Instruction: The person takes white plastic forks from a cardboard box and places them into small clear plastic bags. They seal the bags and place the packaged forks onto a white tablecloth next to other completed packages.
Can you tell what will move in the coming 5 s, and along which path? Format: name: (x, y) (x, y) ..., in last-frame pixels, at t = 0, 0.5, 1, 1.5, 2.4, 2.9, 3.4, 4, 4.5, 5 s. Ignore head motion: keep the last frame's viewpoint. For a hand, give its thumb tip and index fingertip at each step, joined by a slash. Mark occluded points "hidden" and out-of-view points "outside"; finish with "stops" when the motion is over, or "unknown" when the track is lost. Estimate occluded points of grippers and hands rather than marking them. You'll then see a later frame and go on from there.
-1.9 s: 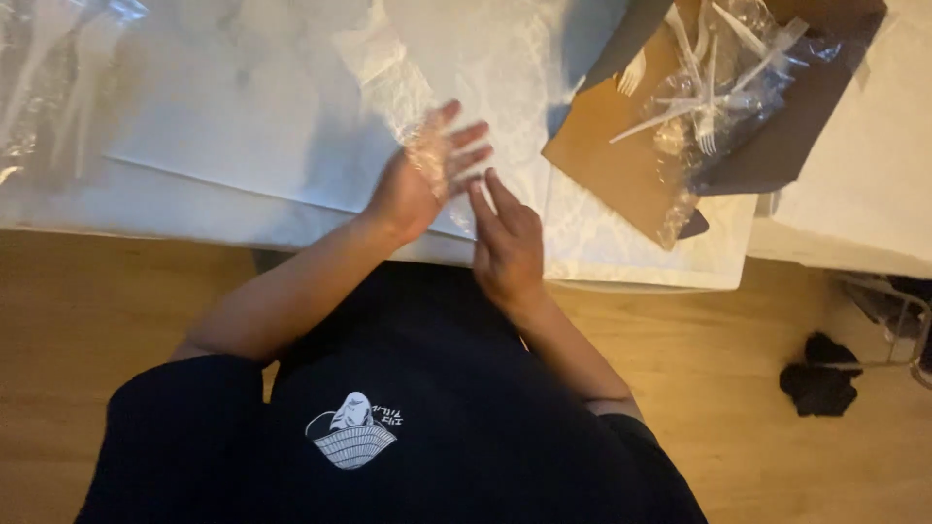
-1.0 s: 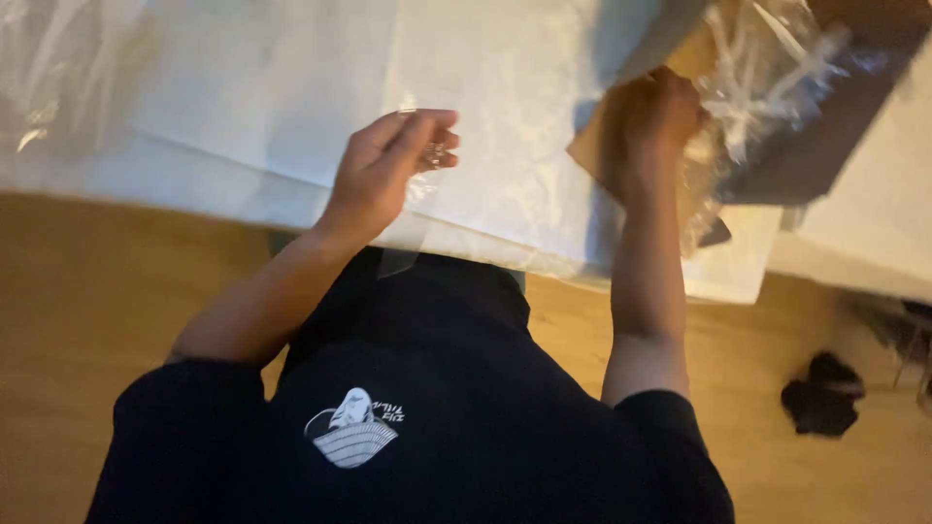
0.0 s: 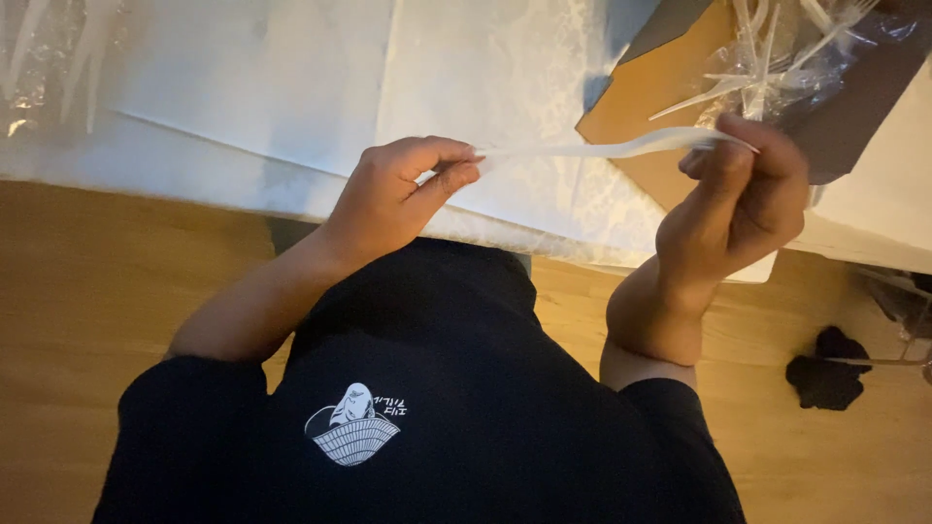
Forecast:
small clear plastic bag: (449, 196) (470, 212) (450, 219) (477, 186) (433, 237) (461, 243) (456, 244) (450, 236) (435, 229) (426, 259)
white plastic fork: (619, 148) (523, 181) (455, 224) (485, 181) (438, 240) (474, 234) (470, 240) (459, 236) (443, 230) (431, 260)
left hand: (470, 172)/(481, 155) (501, 188)/(512, 187) (497, 169)/(508, 169) (485, 192)/(495, 181) (487, 180)/(500, 175) (487, 165)/(484, 178) (487, 156)/(485, 178) (488, 173)/(486, 183) (488, 177)/(485, 192) (487, 222)/(492, 238)
right hand: (745, 145)/(731, 129) (552, 162)/(547, 135) (495, 189)/(499, 160) (512, 169)/(529, 157) (495, 184)/(493, 179) (502, 156)/(507, 136) (515, 153)/(489, 143) (497, 153)/(487, 153) (536, 154)/(505, 136) (502, 228)/(488, 217)

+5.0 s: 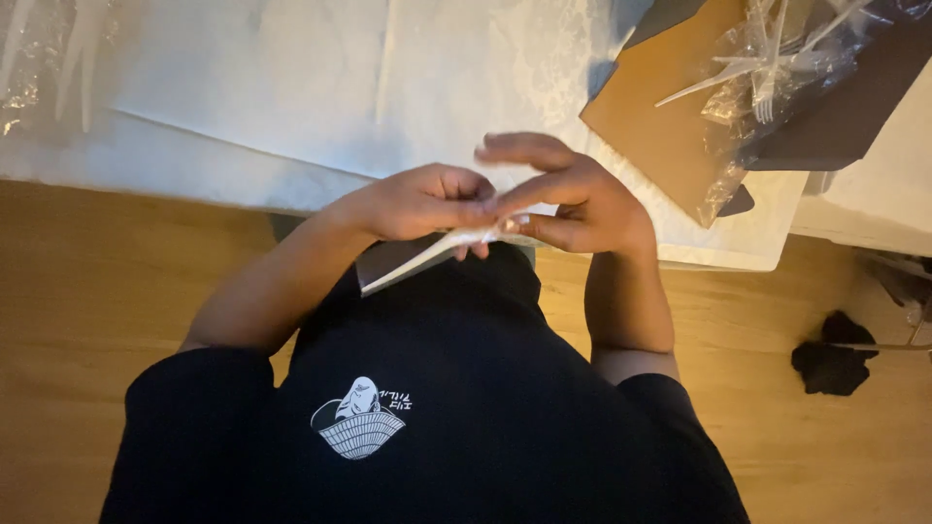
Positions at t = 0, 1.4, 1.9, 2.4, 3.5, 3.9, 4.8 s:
small clear plastic bag: (430, 250) (444, 147) hidden hidden hidden hidden hidden
white plastic fork: (434, 252) (444, 147) hidden hidden hidden hidden hidden
small clear plastic bag: hidden hidden hidden hidden (512, 112) (466, 107) (514, 79)
left hand: (491, 211)/(496, 228) (424, 151)/(429, 154) unknown
right hand: (507, 218)/(492, 206) (588, 117)/(569, 121) (624, 142)/(613, 146) (750, 44)/(807, 7) (529, 159)/(523, 144) (485, 179)/(468, 188) (487, 172)/(479, 190)

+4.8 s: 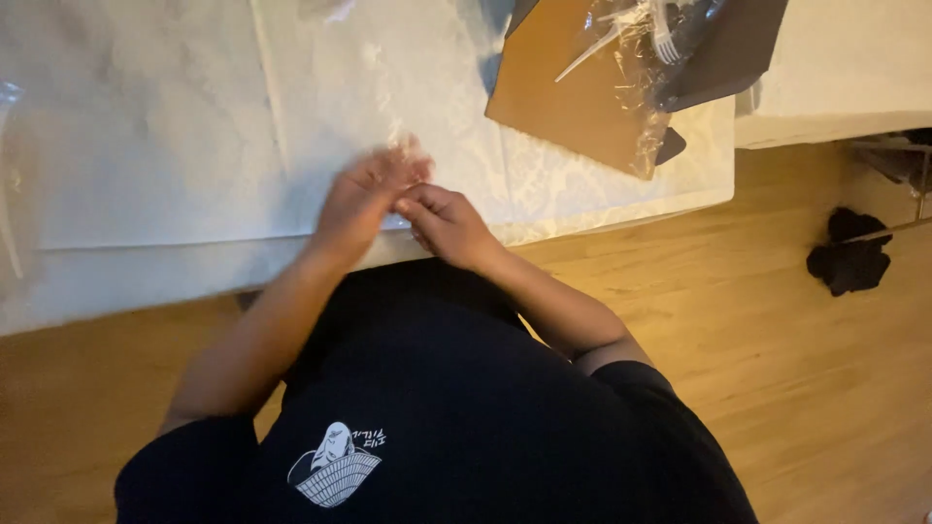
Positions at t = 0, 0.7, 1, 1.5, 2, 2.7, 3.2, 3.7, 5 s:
small clear plastic bag: (390, 116) (380, 141) (257, 113) (341, 153) (368, 99) (287, 169) (263, 174) (273, 151) (371, 171)
white plastic fork: (593, 49) (593, 49) (593, 49) (593, 49) (593, 49) (593, 49) (619, 25) outside (600, 50)
left hand: (404, 153)/(408, 135) (255, 107)/(312, 96) (352, 145)/(374, 121) (309, 91)/(355, 91) (267, 111)/(302, 79) (250, 92)/(279, 71) (211, 125)/(252, 112) (263, 131)/(283, 127) (380, 153)/(391, 157)
right hand: (400, 207)/(401, 225) (421, 210)/(405, 183) (383, 226)/(393, 161) (420, 214)/(424, 238) (431, 198)/(418, 164) (386, 255)/(394, 271) (568, 63)/(570, 66) (641, 53)/(639, 43) (554, 84)/(573, 62)

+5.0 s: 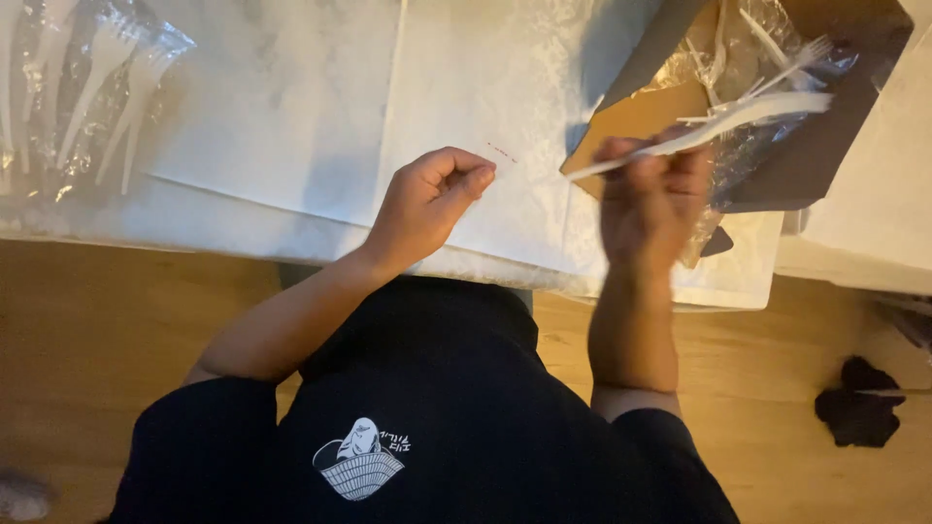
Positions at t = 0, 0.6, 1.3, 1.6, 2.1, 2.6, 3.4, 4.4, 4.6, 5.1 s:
small clear plastic bag: (473, 182) (472, 227) (471, 242) (491, 213) (501, 207) (502, 215) (489, 226) (502, 42) (523, 83) (558, 172)
white plastic fork: (699, 134) (545, 162) (485, 235) (504, 199) hidden hidden (476, 243) (534, 48) (542, 109) (574, 182)
left hand: (488, 169)/(492, 175) (504, 187)/(509, 187) (514, 185)/(525, 187) (509, 178)/(529, 177) (501, 197)/(515, 181) (504, 210)/(512, 201) (537, 176)/(534, 172) outside (523, 42)/(508, 30) (562, 88)/(551, 97)
right hand: (651, 152)/(670, 139) (538, 174)/(571, 144) (528, 177)/(528, 158) (503, 201)/(520, 185) (514, 209)/(511, 201) (518, 218)/(513, 214) (587, 157)/(662, 121) (496, 138)/(530, 128) (539, 130)/(573, 49) (589, 94)/(600, 58)

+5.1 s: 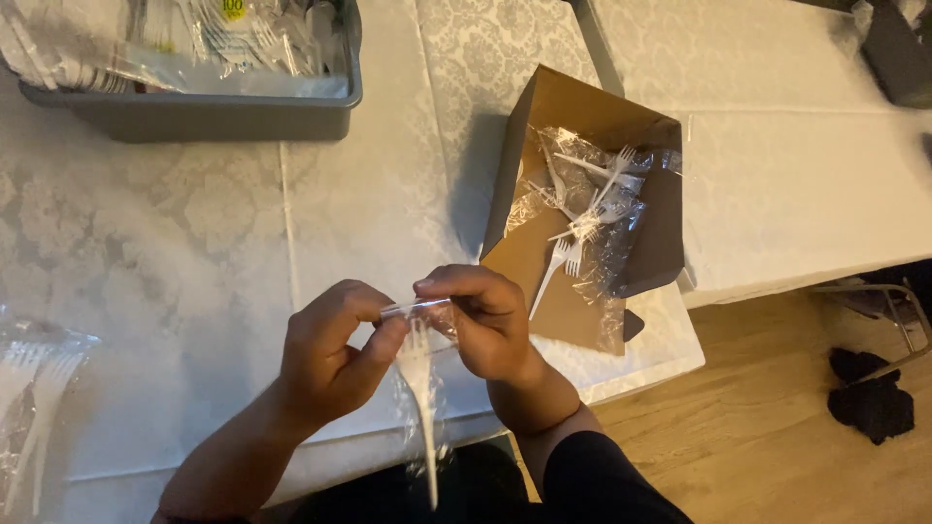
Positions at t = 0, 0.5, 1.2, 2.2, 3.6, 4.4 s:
small clear plastic bag: (419, 381) (391, 355) (412, 340) (408, 382) (425, 296) (422, 339)
white plastic fork: (422, 400) (387, 367) (412, 348) (410, 389) hidden hidden
left hand: (397, 317)/(393, 324) (391, 329)/(393, 325) (407, 288)/(420, 274) (394, 304)/(395, 305) (427, 335)/(411, 289) (401, 327)/(414, 323)
right hand: (422, 311)/(420, 284) (429, 310)/(408, 319) (453, 264)/(454, 263) (414, 309)/(408, 298) (436, 317)/(422, 289) (440, 329)/(426, 316)

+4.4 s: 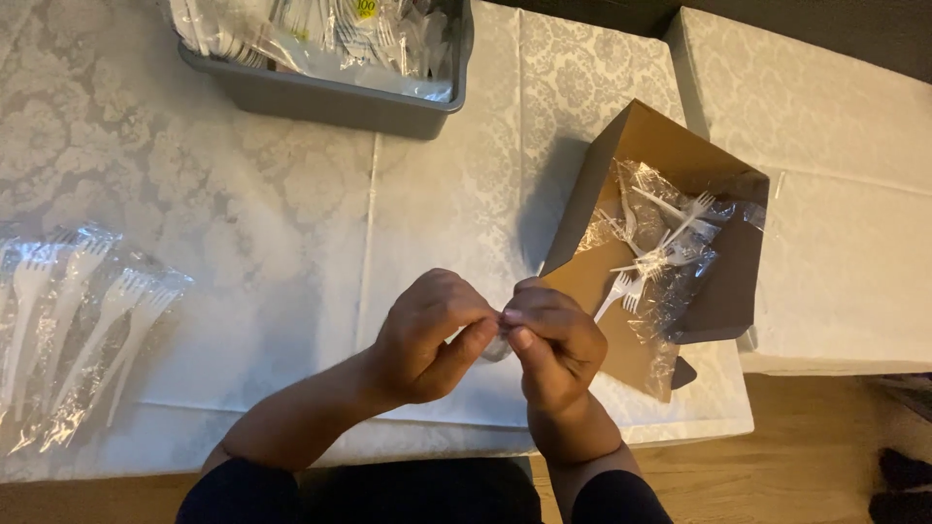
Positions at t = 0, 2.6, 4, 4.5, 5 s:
small clear plastic bag: (495, 338) hidden (136, 340) stops
small clear plastic bag: hidden hidden (565, 299) (442, 208) (397, 203)
left hand: (488, 321)/(498, 320) (202, 319)/(190, 295) (489, 326)/(519, 301) (401, 189)/(417, 182) (330, 172)/(344, 161)
right hand: (518, 331)/(506, 317) (617, 290)/(626, 291) (587, 275)/(610, 261) (512, 256)/(500, 235) (470, 283)/(463, 266)

